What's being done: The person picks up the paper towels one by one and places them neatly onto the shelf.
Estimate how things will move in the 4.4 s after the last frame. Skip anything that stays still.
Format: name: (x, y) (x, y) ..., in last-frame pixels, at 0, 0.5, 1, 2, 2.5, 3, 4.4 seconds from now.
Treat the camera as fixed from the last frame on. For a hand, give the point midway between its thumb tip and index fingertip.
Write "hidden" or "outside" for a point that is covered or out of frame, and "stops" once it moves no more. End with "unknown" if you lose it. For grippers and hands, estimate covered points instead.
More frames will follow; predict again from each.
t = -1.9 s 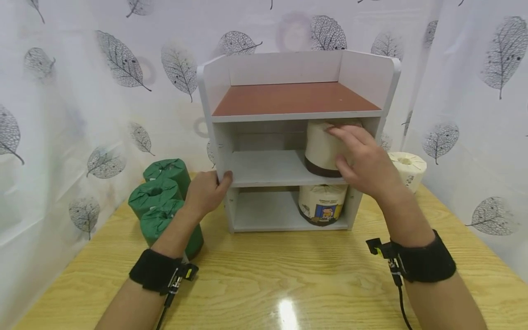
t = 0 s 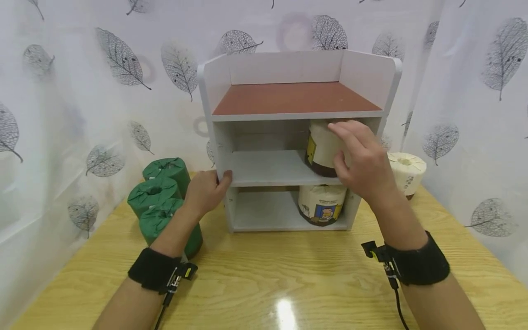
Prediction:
right hand: (335, 137) (321, 145) (336, 142) (337, 142) (340, 141) (325, 148) (324, 147)

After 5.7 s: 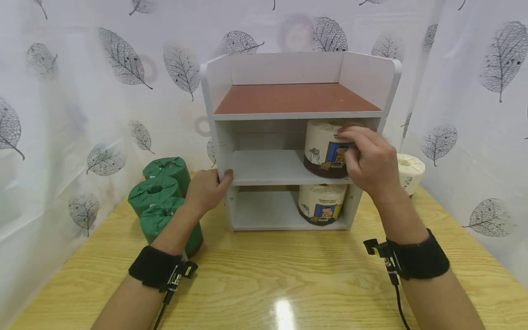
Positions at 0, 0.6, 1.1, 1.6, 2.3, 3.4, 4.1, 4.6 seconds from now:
cream paper roll with cartoon print: (402, 176) (402, 176) (402, 176) (402, 176) (402, 176) (391, 182) (391, 182) (394, 163)
right hand: (348, 139) (350, 140) (398, 125) (414, 112) (397, 152) (386, 178) (386, 176) (391, 157)

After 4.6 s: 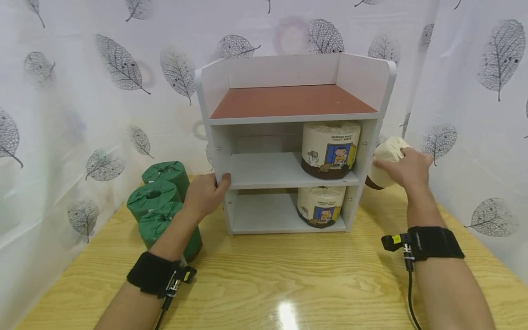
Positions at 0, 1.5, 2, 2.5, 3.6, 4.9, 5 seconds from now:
cream paper roll with cartoon print: (390, 164) hidden hidden hidden (362, 103) (344, 85) (339, 82)

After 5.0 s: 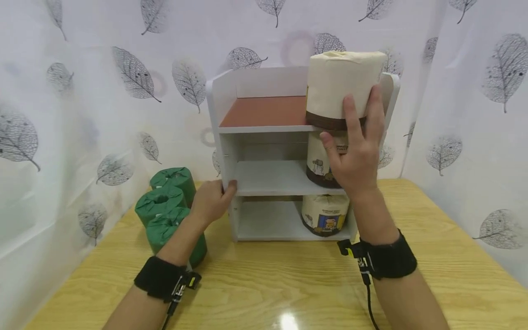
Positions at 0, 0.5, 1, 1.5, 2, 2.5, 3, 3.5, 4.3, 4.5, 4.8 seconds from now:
right hand: (335, 115) (312, 124) (329, 117) (314, 123) (341, 119) (313, 123) (332, 120) (355, 112) (332, 117) (338, 115) (348, 109)

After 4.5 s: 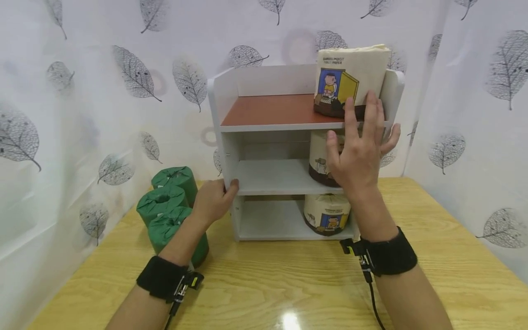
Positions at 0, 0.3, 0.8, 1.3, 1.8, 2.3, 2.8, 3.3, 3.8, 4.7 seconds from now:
right hand: (342, 114) (353, 108) (329, 30) (331, 53) (334, 50) (342, 47) (340, 33) (321, 52) (329, 51) (324, 55)

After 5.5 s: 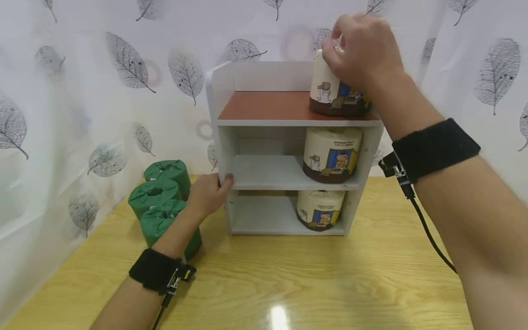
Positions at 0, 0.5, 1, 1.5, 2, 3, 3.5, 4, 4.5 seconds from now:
green wrapped paper roll: (171, 232) (171, 232) (171, 232) (171, 232) (176, 235) (177, 233) (190, 236) (191, 229) (189, 196)

